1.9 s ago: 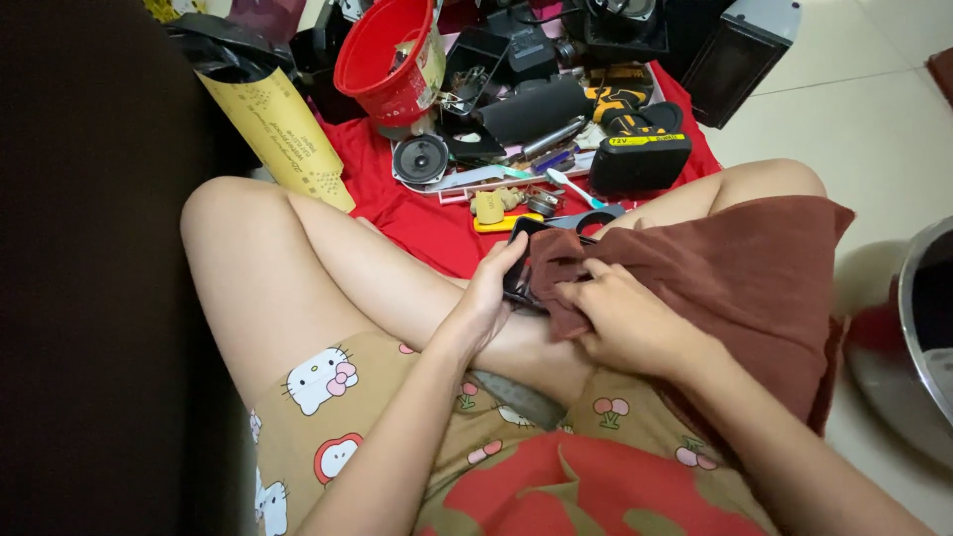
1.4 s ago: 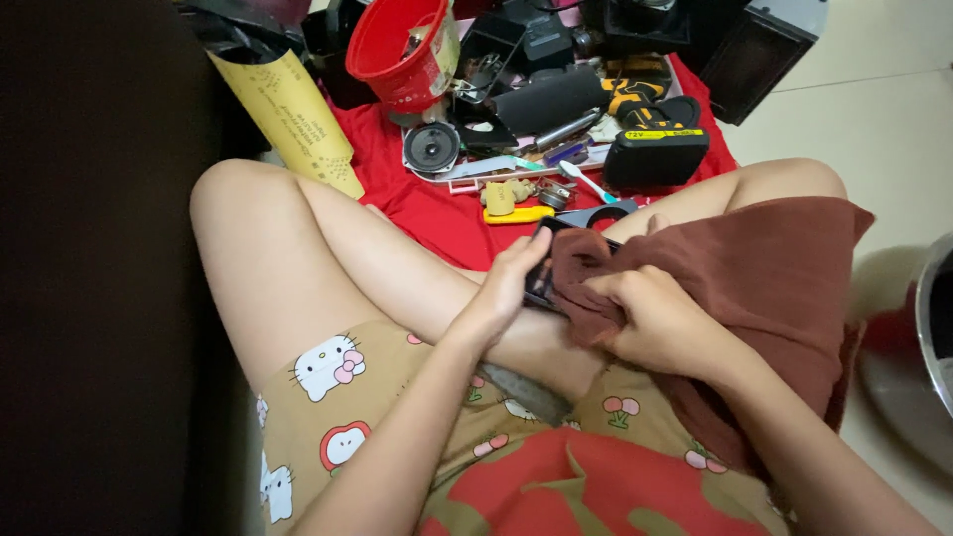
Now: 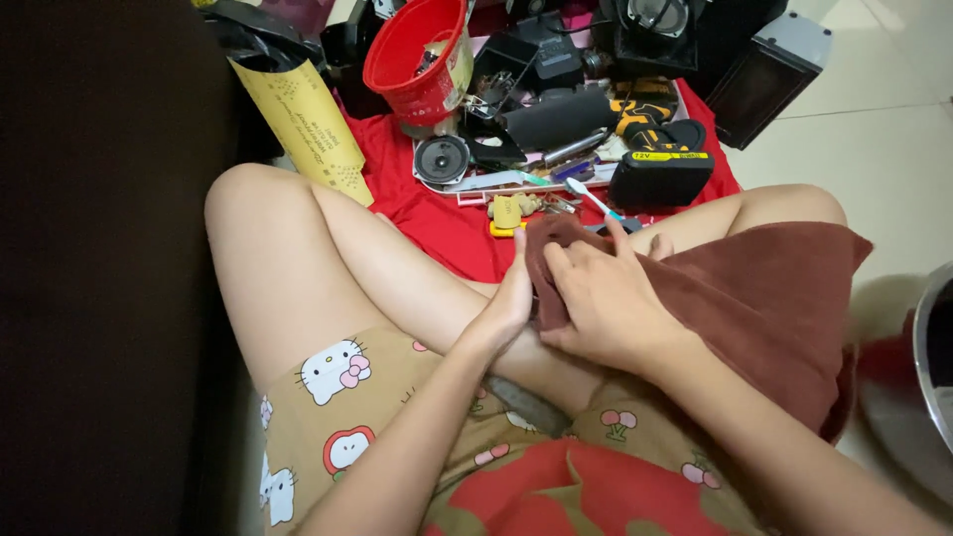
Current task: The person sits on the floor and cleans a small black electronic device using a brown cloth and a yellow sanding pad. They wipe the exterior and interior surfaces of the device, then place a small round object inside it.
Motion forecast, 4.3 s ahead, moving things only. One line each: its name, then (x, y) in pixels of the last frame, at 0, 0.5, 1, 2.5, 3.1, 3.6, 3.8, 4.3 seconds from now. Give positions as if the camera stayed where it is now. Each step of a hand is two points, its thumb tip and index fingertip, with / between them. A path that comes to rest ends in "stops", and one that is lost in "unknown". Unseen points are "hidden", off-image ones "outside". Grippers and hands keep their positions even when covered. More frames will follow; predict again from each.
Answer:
brown cloth: (740, 316) (766, 321) (791, 322) (738, 335) stops
black plastic speaker housing: hidden hidden (588, 322) (420, 228) (454, 245) (456, 244) (495, 228) (468, 251)
left hand: (511, 235)/(559, 231) (538, 229)/(567, 238) (629, 372)/(604, 261) (469, 259)/(417, 197) (325, 203)/(245, 194) (314, 194)/(233, 213) (303, 225)/(286, 208) (461, 270)/(432, 200)
right hand: (547, 340)/(559, 274) (562, 338)/(564, 300) (572, 308)/(583, 287) (525, 324)/(531, 289) (496, 269)/(509, 209) (495, 268)/(511, 208) (525, 248)/(552, 187) (496, 290)/(507, 223)

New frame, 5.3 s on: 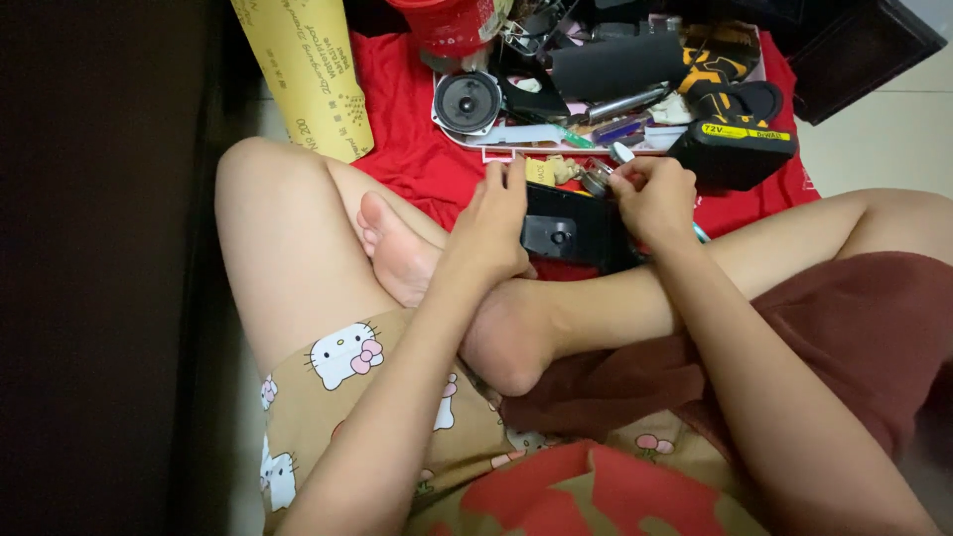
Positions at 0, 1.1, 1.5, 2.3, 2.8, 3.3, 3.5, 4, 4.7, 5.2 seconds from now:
black plastic speaker housing: (561, 228) (461, 194) (448, 179) (497, 196) stops
black faceplate with round hole: (644, 257) (644, 257) (640, 254) (595, 257) (558, 329) (650, 327) hidden hidden hidden hidden
small yellow sandpaper piece: (539, 173) (539, 173) (539, 173) hidden hidden (634, 158) (610, 218) (637, 225) (613, 233) (622, 220)
left hand: (527, 284)/(517, 160) (501, 258)/(490, 217) (492, 231)/(504, 167) (451, 167)/(559, 158) (444, 157)/(532, 166) (496, 172)/(537, 181) (615, 209)/(612, 196) (619, 201)/(637, 195) (588, 190)/(622, 191) (619, 200)/(623, 177)
right hand: (615, 183)/(615, 178) (619, 218)/(608, 203) (657, 229)/(656, 196) (584, 276)/(587, 284) (550, 181)/(534, 157) (628, 153)/(641, 134) (588, 220)/(613, 199) (616, 214)/(637, 198) (591, 239)/(607, 220) (611, 221)/(622, 206)

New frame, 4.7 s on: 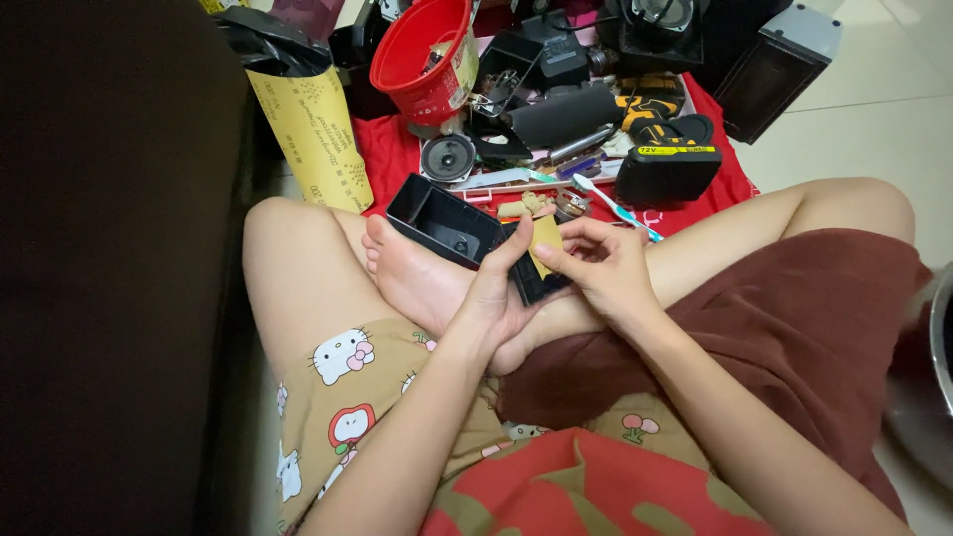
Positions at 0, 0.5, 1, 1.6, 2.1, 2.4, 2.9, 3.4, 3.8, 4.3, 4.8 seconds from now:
small yellow sandpaper piece: (545, 244) (556, 235) (550, 253) (551, 248) (555, 225) (556, 227) (553, 241) (554, 238) (554, 237) (569, 214) (565, 218)
left hand: (519, 212)/(556, 214) (542, 216)/(554, 202) (538, 216)/(551, 203) (542, 217)/(554, 205) (549, 222)/(551, 218) (551, 217)/(548, 221) (548, 209)/(553, 210) (544, 217)/(554, 209) (546, 211)/(551, 212) (545, 222)/(545, 226) (549, 219)/(550, 220)
right hand: (534, 254)/(545, 238) (551, 239)/(560, 227) (547, 255)/(554, 243) (552, 247)/(556, 238) (557, 224)/(561, 220) (561, 228)/(565, 223) (551, 243)/(557, 238) (550, 240)/(553, 234) (550, 239)/(556, 229) (560, 216)/(577, 205) (556, 225)/(575, 213)

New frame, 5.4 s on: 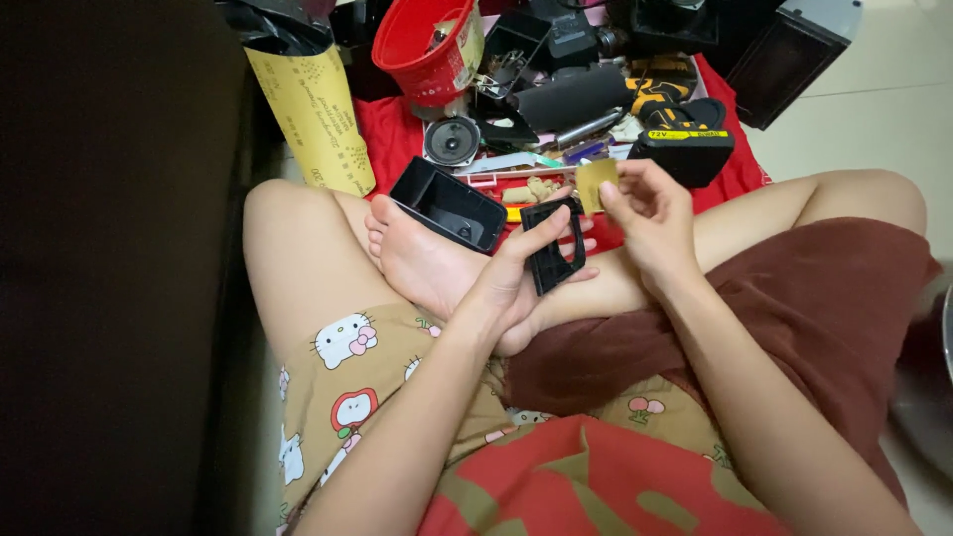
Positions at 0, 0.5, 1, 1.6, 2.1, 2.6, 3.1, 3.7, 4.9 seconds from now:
small yellow sandpaper piece: (596, 186) (581, 214) (588, 214) (608, 210) (609, 213) (596, 223) (599, 220) (599, 215) (615, 203)
left hand: (567, 206)/(568, 202) (514, 187)/(564, 192) (520, 192)/(564, 194) (503, 191)/(553, 212) (490, 190)/(550, 206) (493, 189)/(550, 207) (492, 189)/(551, 208) stops
right hand: (601, 183)/(611, 168) (581, 211)/(591, 202) (581, 203)/(586, 196) (604, 185)/(608, 180) (591, 192)/(596, 187) (564, 208)/(566, 196) (564, 202)/(586, 220) (572, 205)/(589, 203) (602, 180)/(605, 189)

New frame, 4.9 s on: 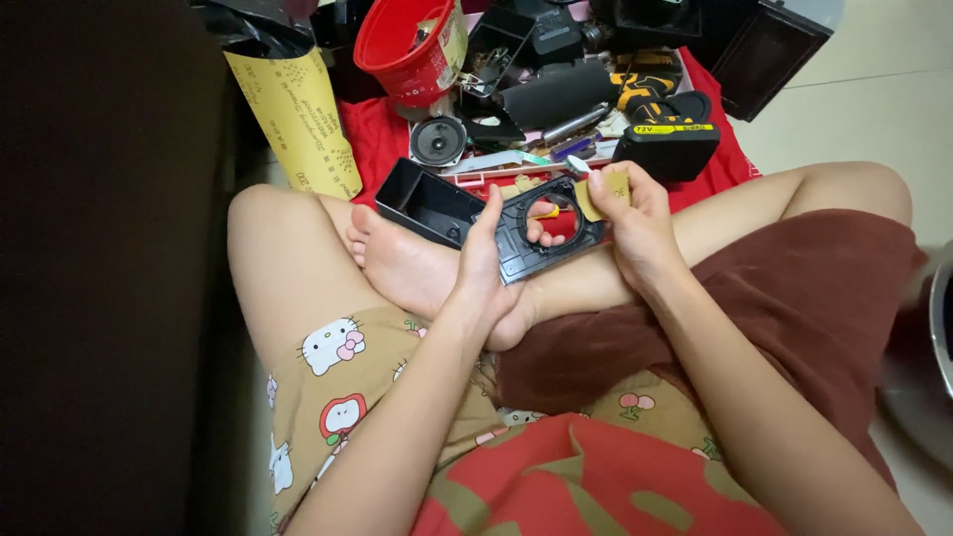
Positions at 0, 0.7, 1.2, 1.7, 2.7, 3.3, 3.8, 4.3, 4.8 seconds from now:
black faceplate with round hole: (546, 228) (548, 227) (564, 228) (543, 259) (541, 262) (549, 263) stops
small yellow sandpaper piece: (603, 194) (605, 188) (595, 193) (563, 224) (559, 248) (555, 244) (546, 264) (549, 253) (558, 230)
left hand: (486, 184)/(545, 204) (495, 188)/(536, 206) (609, 283)/(546, 192) (495, 186)/(560, 218) (486, 187)/(563, 209) (497, 186)/(554, 217) (502, 189)/(558, 224) (508, 203)/(565, 227) (510, 189)/(575, 239)
right hand: (589, 171)/(593, 180) (580, 178)/(592, 170) (582, 178)/(594, 180) (557, 206)/(556, 205) (531, 274)/(532, 256) (537, 255)/(542, 215) (537, 272)/(540, 239) (541, 255)/(543, 233) (547, 225)/(558, 210)

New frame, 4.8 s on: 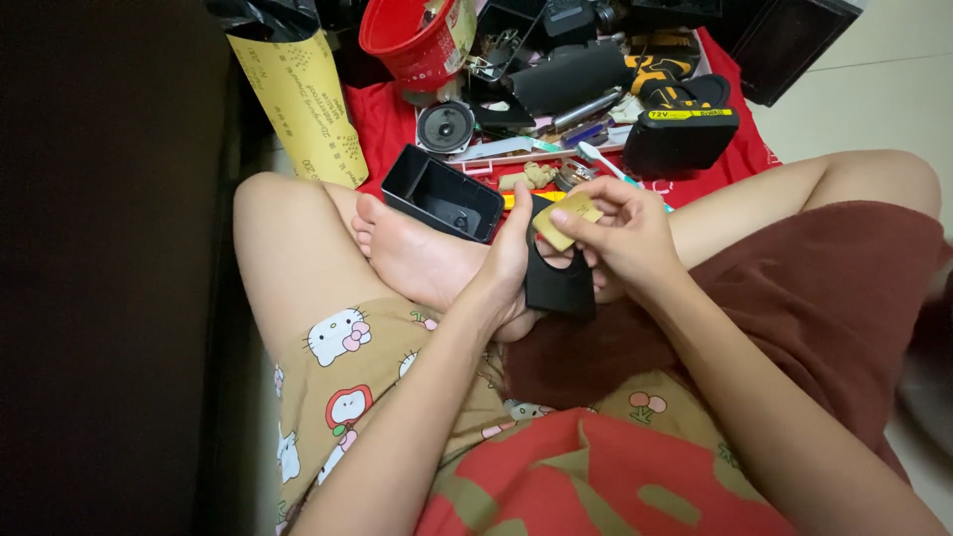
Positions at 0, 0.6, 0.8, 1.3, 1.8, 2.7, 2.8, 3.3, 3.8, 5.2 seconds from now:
black faceplate with round hole: (560, 258) (558, 256) (556, 258) (557, 261) (561, 253) (551, 242) (556, 240) (540, 234) (533, 231) (506, 213)
small yellow sandpaper piece: (567, 220) (571, 219) (571, 215) (571, 203) (576, 188) (576, 189) (580, 186) (549, 234) (543, 251) hidden
left hand: (517, 178)/(584, 230) (509, 189)/(563, 215) (511, 184)/(571, 198) (524, 179)/(585, 210) (525, 189)/(571, 218) (508, 171)/(553, 198) (512, 175)/(553, 200) (510, 176)/(541, 186) (491, 177)/(533, 190) (763, 239)/(777, 241)
right hand: (556, 215)/(567, 199) (547, 219)/(566, 203) (544, 221)/(559, 205) (548, 204)/(556, 190) (580, 182)/(572, 194) (577, 192)/(588, 172) (575, 192)/(589, 161) (554, 234)/(552, 211) (543, 242)/(544, 228) (514, 194)/(509, 190)

